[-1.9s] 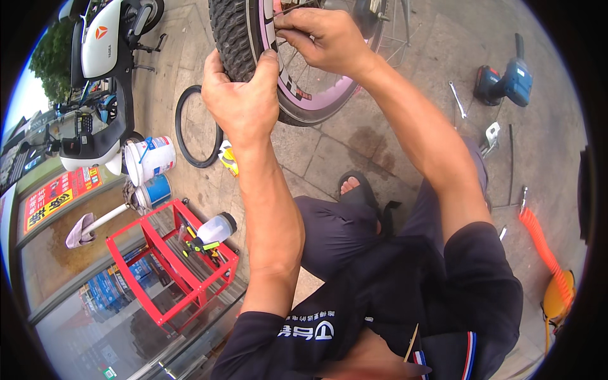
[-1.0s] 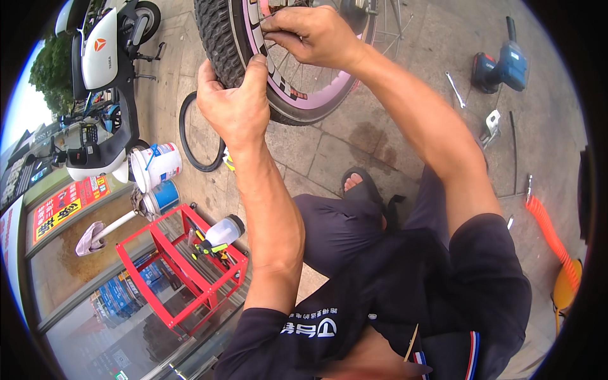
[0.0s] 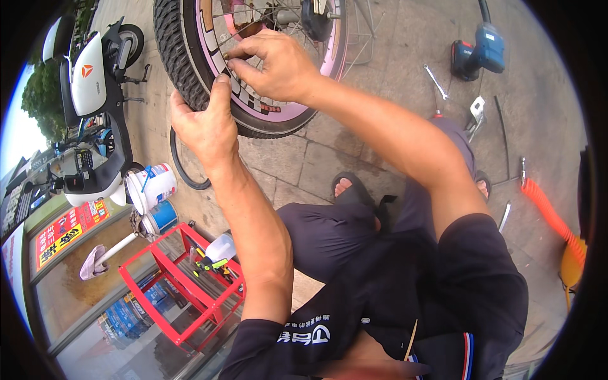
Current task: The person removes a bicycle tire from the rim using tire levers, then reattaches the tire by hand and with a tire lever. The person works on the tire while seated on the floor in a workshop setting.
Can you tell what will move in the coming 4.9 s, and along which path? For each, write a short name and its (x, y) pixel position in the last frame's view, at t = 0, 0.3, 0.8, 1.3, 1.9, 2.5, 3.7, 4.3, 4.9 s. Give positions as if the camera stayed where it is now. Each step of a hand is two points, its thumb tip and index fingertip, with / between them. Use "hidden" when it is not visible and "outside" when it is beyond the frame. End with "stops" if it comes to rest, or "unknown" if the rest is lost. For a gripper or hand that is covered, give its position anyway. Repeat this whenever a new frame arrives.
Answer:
bicycle wheel with pink rim and black tire: (252, 46) (253, 46) (236, 53) (226, 69) (218, 62) (223, 66) (222, 69) (220, 71) (234, 63)
left hand: (222, 74)/(200, 68) (217, 70)/(197, 64) (221, 72)/(207, 66) (225, 71)/(212, 65) (217, 67)/(205, 62) (215, 67)/(202, 63) (224, 69)/(205, 62) (228, 74)/(203, 63) (235, 79)/(203, 67)
right hand: (233, 66)/(228, 55) (229, 64)/(222, 50) (239, 52)/(212, 36) (210, 36)/(172, 45) (203, 39)/(165, 52) (196, 40)/(169, 45) (202, 50)/(175, 48) (205, 50)/(176, 49) (208, 11)/(157, 29)

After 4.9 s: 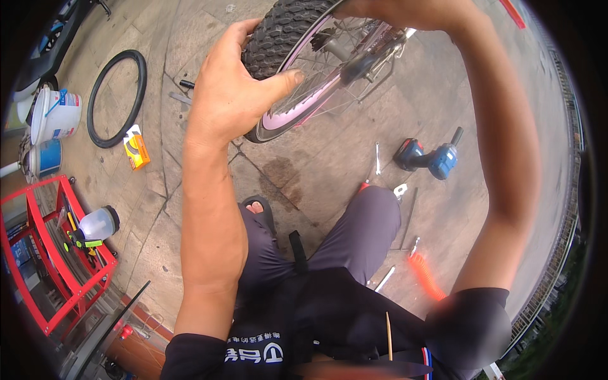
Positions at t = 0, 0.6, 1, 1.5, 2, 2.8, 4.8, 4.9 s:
bicycle wheel with pink rim and black tire: (312, 59) (318, 66) (317, 44) (314, 35) (301, 38) (327, 47) (321, 53) (321, 53)
orange coiled air hose with metal nozzle: (425, 275) (425, 275) (425, 275) (425, 275) (425, 275) (486, 264) (438, 238) (432, 237)
left hand: (294, 70)/(265, 29) (273, 68)/(254, 43) (253, 51)/(234, 23) (242, 42)/(211, 19) (222, 33)/(195, 17) (270, 52)/(247, 25) (277, 58)/(258, 31) (277, 57)/(258, 30)
right hand: (350, 6)/outside (355, 26)/outside (428, 188)/(428, 185) (396, 190)/(398, 190) (401, 222)/(403, 220) (387, 171)/(388, 152) (369, 167)/(362, 159) (382, 183)/(377, 175)

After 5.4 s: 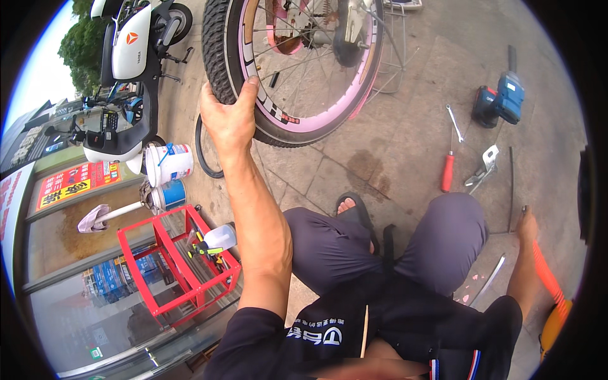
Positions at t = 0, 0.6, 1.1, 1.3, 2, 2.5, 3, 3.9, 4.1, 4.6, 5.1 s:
bicycle wheel with pink rim and black tire: (293, 55) (296, 61) (286, 71) (286, 74) (292, 54) (295, 64) (284, 86) (292, 47) stops
left hand: (253, 78)/(235, 72) (265, 76)/(234, 77) (263, 82)/(245, 73) (259, 83)/(244, 75) (267, 72)/(249, 65) (261, 68)/(239, 61) (250, 75)/(230, 70) (298, 327)/(301, 324) (275, 345)/(282, 343) (238, 359)/(248, 357) (225, 369)/(239, 366)
right hand: (523, 211)/(527, 206) (252, 57)/(206, 44) (256, 62)/(223, 48) (256, 58)/(222, 48) (264, 50)/(223, 40) (267, 47)/(216, 42) (243, 54)/(209, 51) (360, 337)/(372, 322) (300, 286)/(314, 269) (153, 272)/(156, 268) (166, 303)/(169, 305)

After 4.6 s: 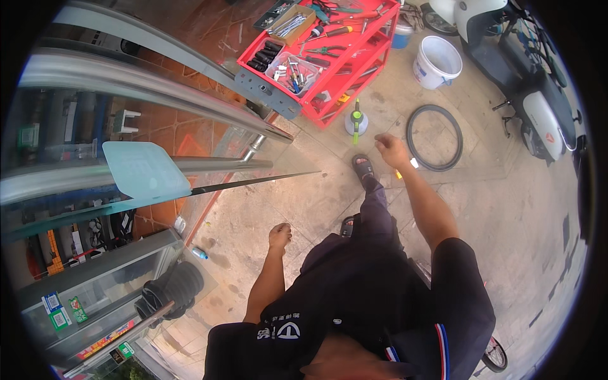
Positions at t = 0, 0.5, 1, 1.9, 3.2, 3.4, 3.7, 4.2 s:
small metal valve tool: hidden hidden hidden hidden (399, 301) (398, 306) (408, 290) (427, 280)
left hand: (290, 224)/(289, 224) (305, 248)/(307, 250) (333, 255)/(335, 257) (323, 257)/(325, 258) (320, 218)/(317, 214) (367, 233)/(364, 226) (406, 269)/(411, 258) (424, 281)/(438, 274)
right hand: (376, 143)/(377, 138) (298, 77)/(293, 78) (306, 83)/(301, 84) (308, 90)/(305, 86) (398, 301)/(401, 296) (397, 306)/(399, 302) (408, 290)/(408, 287) (427, 284)/(429, 279)

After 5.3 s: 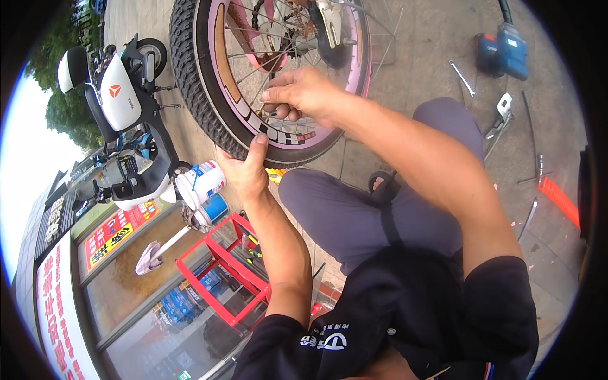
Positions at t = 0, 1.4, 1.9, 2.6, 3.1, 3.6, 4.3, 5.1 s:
small metal valve tool: (265, 106) (266, 100) (268, 99) stops
right hand: (263, 96)/(264, 97) (274, 100)/(262, 91) (270, 95)/(260, 88) (269, 98)/(267, 93) (270, 92)/(269, 87) (271, 80)/(270, 84) (280, 94)/(274, 92) (282, 88)/(273, 85)

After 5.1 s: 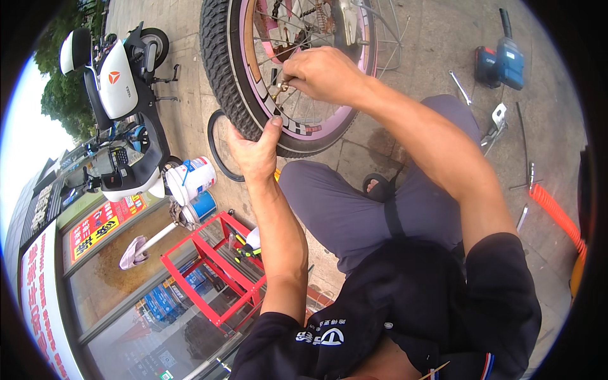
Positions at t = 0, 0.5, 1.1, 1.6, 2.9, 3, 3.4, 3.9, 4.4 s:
left hand: (276, 118)/(253, 99) (208, 131)/(246, 91) (199, 115)/(253, 79) (200, 112)/(254, 76) stops

